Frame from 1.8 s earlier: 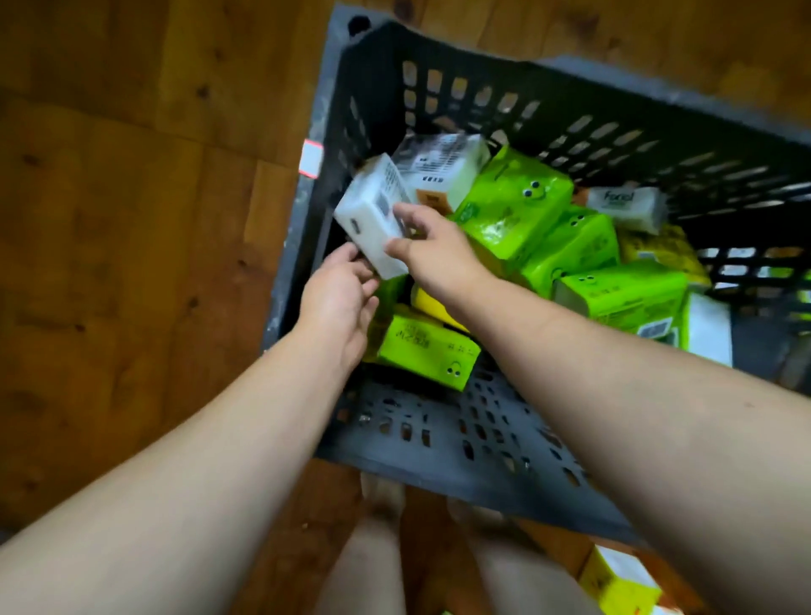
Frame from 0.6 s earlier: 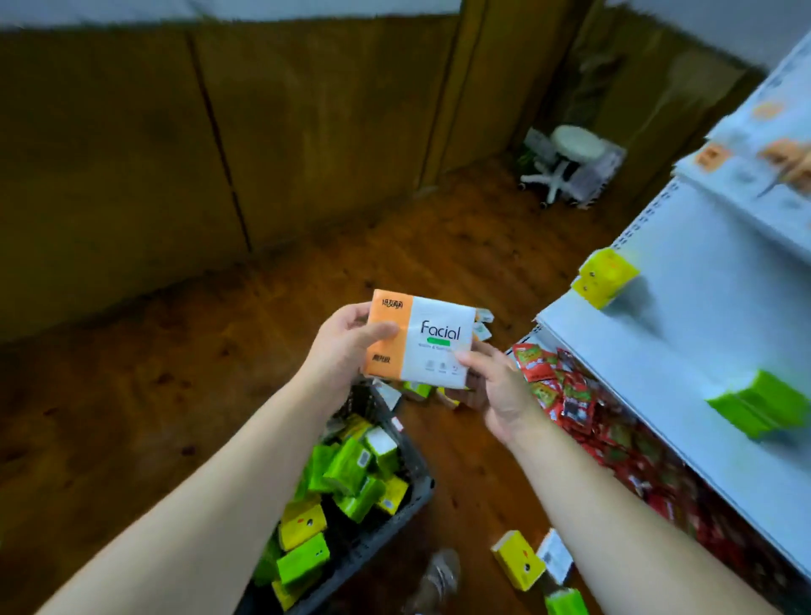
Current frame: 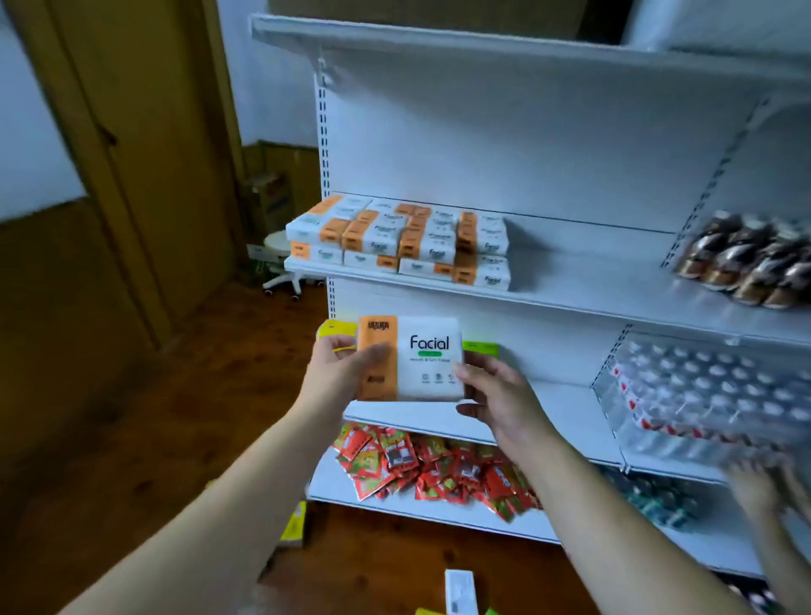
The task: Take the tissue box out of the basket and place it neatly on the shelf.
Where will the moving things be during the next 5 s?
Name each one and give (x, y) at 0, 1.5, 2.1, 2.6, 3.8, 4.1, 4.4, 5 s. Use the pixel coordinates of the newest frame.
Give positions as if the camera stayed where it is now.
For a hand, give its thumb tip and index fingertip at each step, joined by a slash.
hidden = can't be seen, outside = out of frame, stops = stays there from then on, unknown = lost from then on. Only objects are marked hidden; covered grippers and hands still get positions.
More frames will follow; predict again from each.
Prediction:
white and orange Facial tissue pack: (409, 359) (486, 251) (484, 258) stops
left hand: (387, 345)/(365, 341) (464, 259)/(468, 246) (437, 322)/(433, 311) (177, 587)/(173, 574) outside outside outside outside
right hand: (451, 370)/(452, 361) (501, 256)/(504, 266) (497, 301)/(498, 303) (263, 499)/(257, 506) outside outside outside (140, 614)/(151, 591)

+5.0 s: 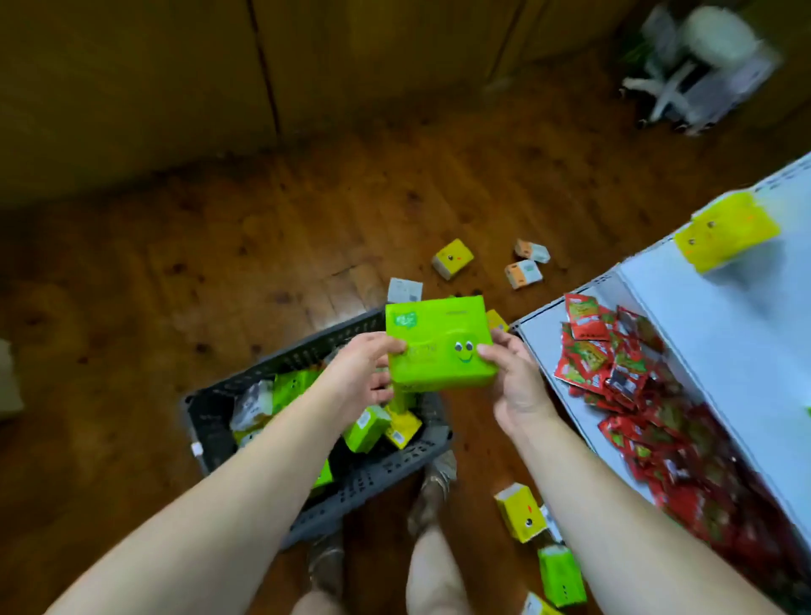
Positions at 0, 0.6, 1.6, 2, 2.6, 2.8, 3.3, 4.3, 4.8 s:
green smiley tissue pack: (438, 342) outside outside outside outside stops
left hand: (403, 348)/(405, 344) outside outside outside/(801, 431) outside outside (769, 432)/(732, 416) (328, 417)/(328, 419) (346, 448)/(346, 444)
right hand: (473, 353)/(480, 335) outside outside outside outside outside outside (382, 415)/(386, 423) (369, 416)/(382, 408)

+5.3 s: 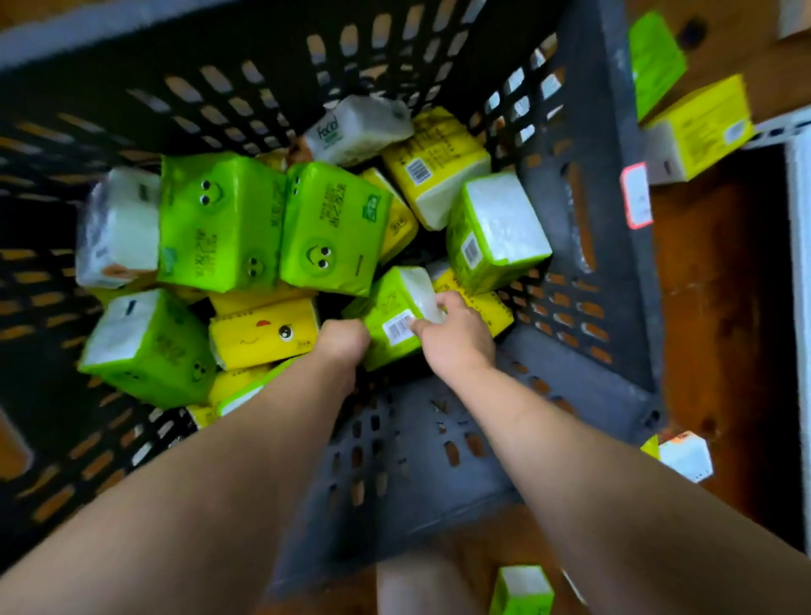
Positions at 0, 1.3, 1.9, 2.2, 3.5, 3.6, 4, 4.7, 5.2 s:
green smiley tissue pack: (397, 316) hidden hidden hidden outside stops

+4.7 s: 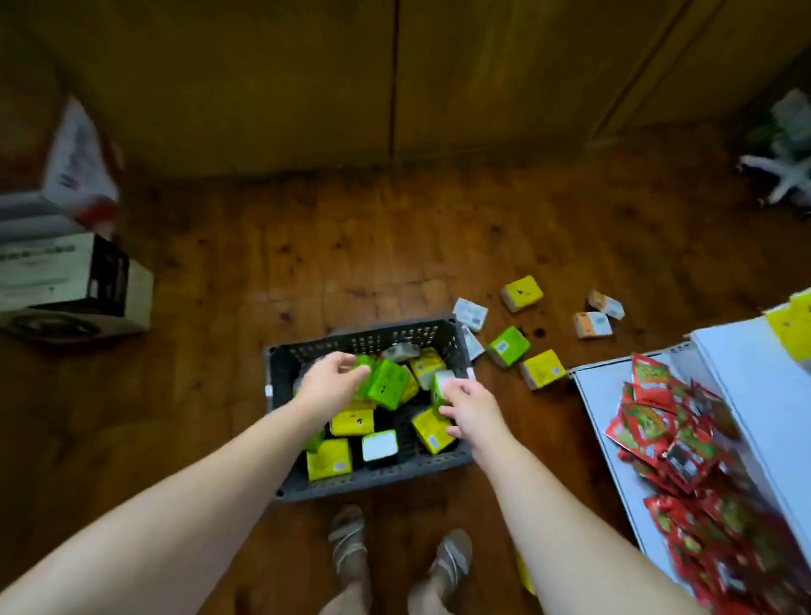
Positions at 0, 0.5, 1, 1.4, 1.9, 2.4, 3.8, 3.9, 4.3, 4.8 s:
green smiley tissue pack: (389, 383) (389, 383) (384, 382) (392, 383) (448, 343) outside outside outside outside outside
left hand: (368, 368)/(359, 363) (362, 429)/(358, 430) (377, 402)/(374, 401) (390, 400)/(381, 398) (423, 358)/(425, 341) outside outside outside outside outside
right hand: (442, 384)/(439, 390) (408, 399)/(409, 397) (400, 380)/(403, 361) (410, 383)/(411, 372) (465, 333)/(480, 320) outside outside outside outside outside

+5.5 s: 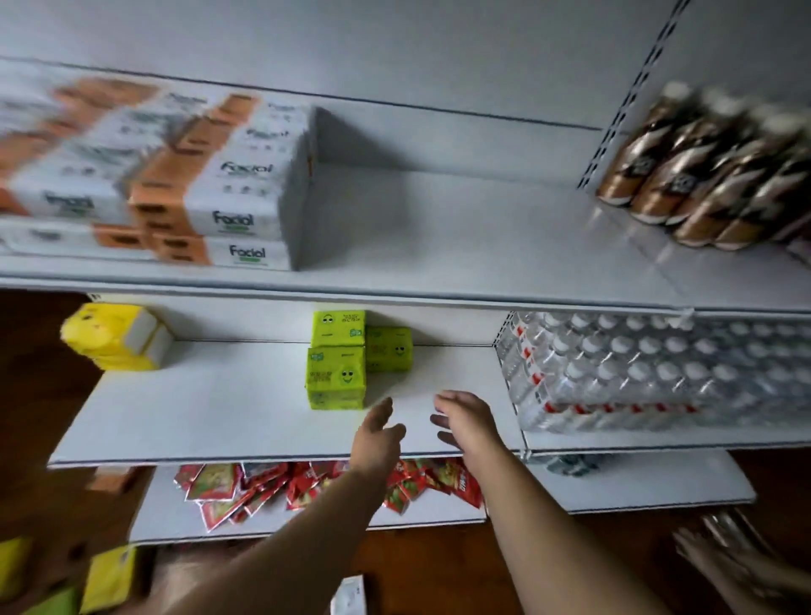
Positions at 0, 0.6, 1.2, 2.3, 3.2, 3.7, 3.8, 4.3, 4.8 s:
green smiley tissue pack: outside outside outside outside outside outside outside outside (381, 463)
left hand: (401, 433)/(391, 402) outside unknown
right hand: (435, 404)/(429, 404) outside unknown

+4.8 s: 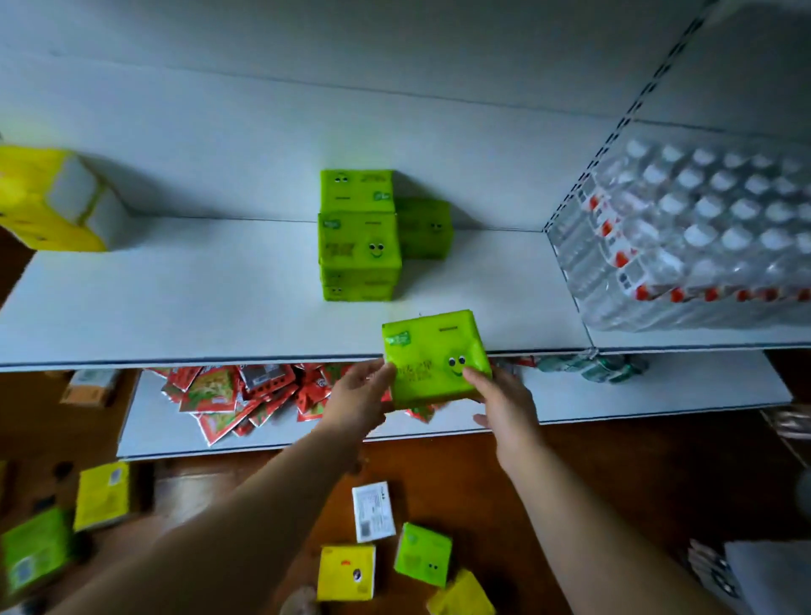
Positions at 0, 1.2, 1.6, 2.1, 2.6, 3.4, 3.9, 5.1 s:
green smiley tissue pack: (435, 358) (427, 276) stops
green smiley tissue pack: outside outside outside outside outside outside outside (320, 402)
left hand: (390, 366)/(395, 365) (427, 332)/(411, 308) (329, 460)/(322, 435) outside unknown
right hand: (462, 369)/(465, 369) (441, 309)/(453, 297) (371, 460)/(368, 444) outside outside outside outside (368, 416)/(363, 411)

